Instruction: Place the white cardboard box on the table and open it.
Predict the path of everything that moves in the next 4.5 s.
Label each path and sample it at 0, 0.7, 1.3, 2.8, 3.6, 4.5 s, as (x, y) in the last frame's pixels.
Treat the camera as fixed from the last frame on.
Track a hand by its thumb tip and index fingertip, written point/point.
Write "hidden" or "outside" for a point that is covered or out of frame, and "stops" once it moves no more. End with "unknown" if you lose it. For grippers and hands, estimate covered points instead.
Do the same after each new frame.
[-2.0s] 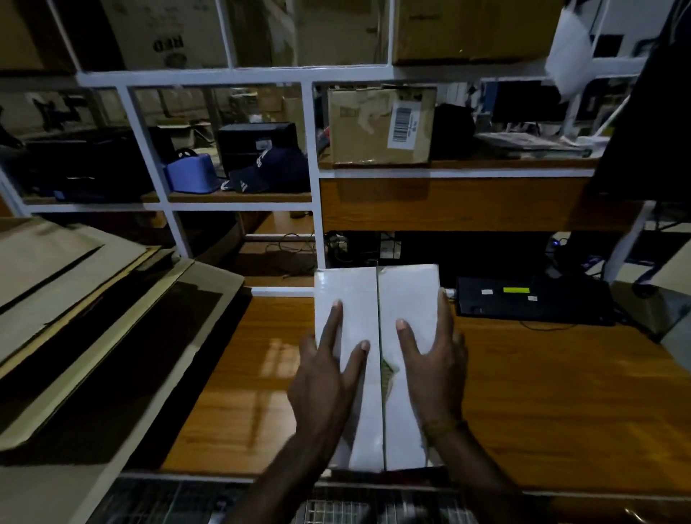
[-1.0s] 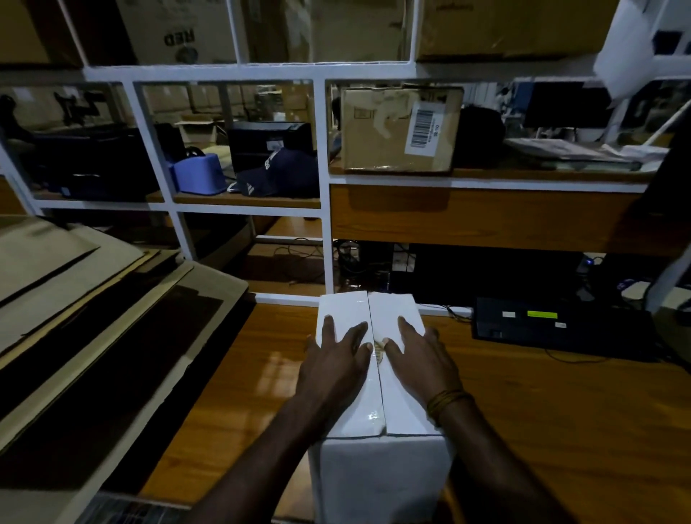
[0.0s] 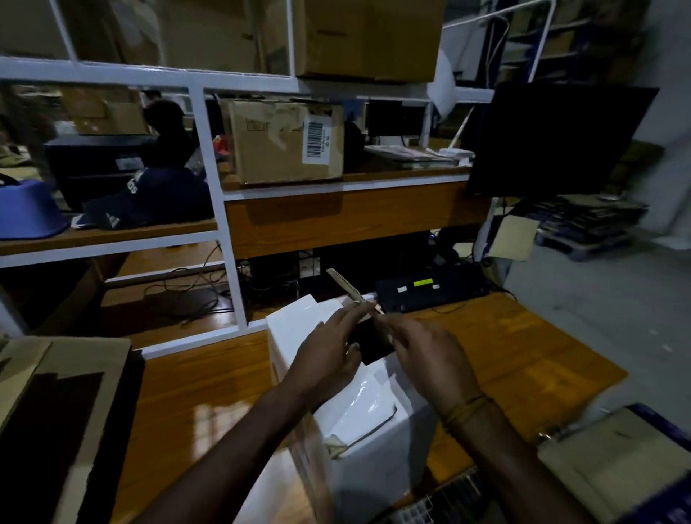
white cardboard box: (354, 405) (363, 396) (358, 403) (370, 396) (349, 396) (368, 387)
left hand: (355, 346)/(373, 301) (397, 347)/(424, 322) (400, 348)/(409, 343) (338, 359)/(337, 322) (311, 419)/(243, 384) (320, 385)/(310, 342)
right hand: (392, 334)/(379, 308) (411, 357)/(454, 331) (410, 361)/(415, 379) (324, 388)/(307, 317) (288, 408)/(260, 372) (322, 363)/(311, 331)

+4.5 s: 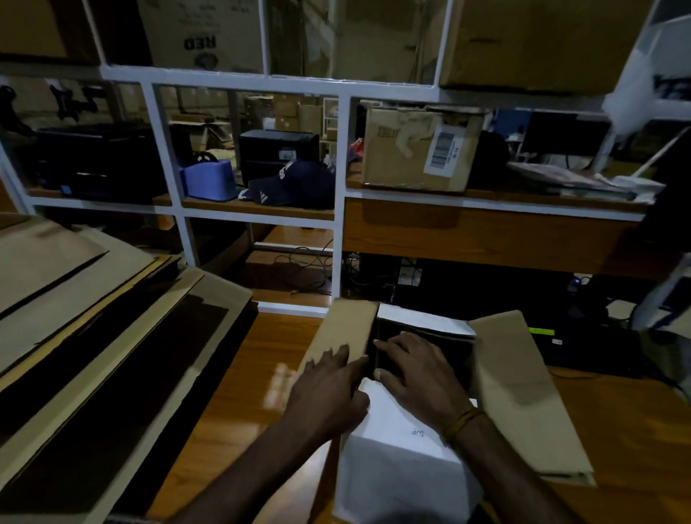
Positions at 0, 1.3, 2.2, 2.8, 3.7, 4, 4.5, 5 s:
white cardboard box: (412, 411) (414, 386) (416, 385) (429, 416) (432, 476) (418, 470) (408, 443) (407, 423)
left hand: (365, 386)/(370, 343) (392, 311)/(408, 295) (403, 301)/(408, 294) (391, 340)/(395, 356) (379, 404)/(379, 445) (399, 502)/(393, 474) (411, 515)/(396, 462) (402, 487)/(396, 449)
right hand: (375, 367)/(376, 333) (436, 315)/(433, 306) (429, 323)/(434, 302) (452, 356)/(447, 381) (499, 433)/(482, 450) outside/(469, 482) outside/(473, 461) (453, 497)/(471, 455)

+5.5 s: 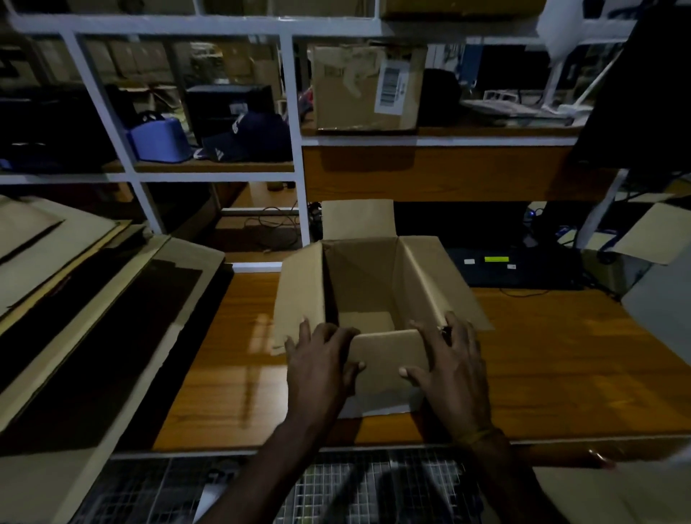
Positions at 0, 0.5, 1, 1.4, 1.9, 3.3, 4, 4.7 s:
white cardboard box: (373, 319) (381, 309) (376, 302) (356, 301) (316, 307) outside hidden hidden
left hand: (361, 364)/(354, 331) (372, 356)/(362, 315) (363, 350)/(350, 308) (339, 347)/(335, 305) (298, 354)/(302, 318) outside unknown
right hand: (401, 370)/(417, 322) (407, 347)/(420, 310) (400, 340)/(408, 309) (377, 344)/(388, 312) (330, 365)/(346, 330) outside unknown

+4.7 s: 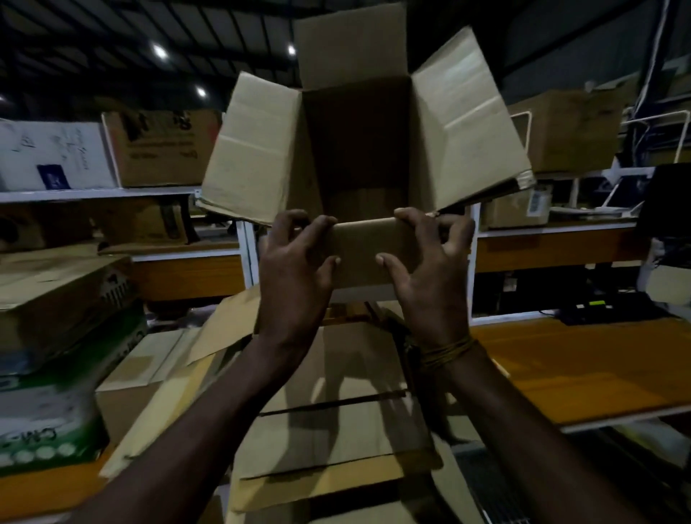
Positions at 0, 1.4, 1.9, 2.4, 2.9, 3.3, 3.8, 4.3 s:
white cardboard box: (362, 178) (310, 231) (310, 254) (312, 291) (311, 302) (306, 305) stops
left hand: (332, 261)/(325, 219) (291, 274)/(293, 240) (293, 283)/(289, 256) (300, 324)/(296, 300) (301, 329)/(296, 309) (292, 326)/(288, 313) (301, 314)/(299, 307) (297, 325)/(294, 321)
right hand: (385, 257)/(404, 211) (336, 268)/(348, 233) (329, 278)/(340, 246) (327, 318)/(338, 289) (326, 319)/(340, 296) (322, 319)/(341, 296) (323, 330)/(350, 317) (326, 324)/(344, 308)

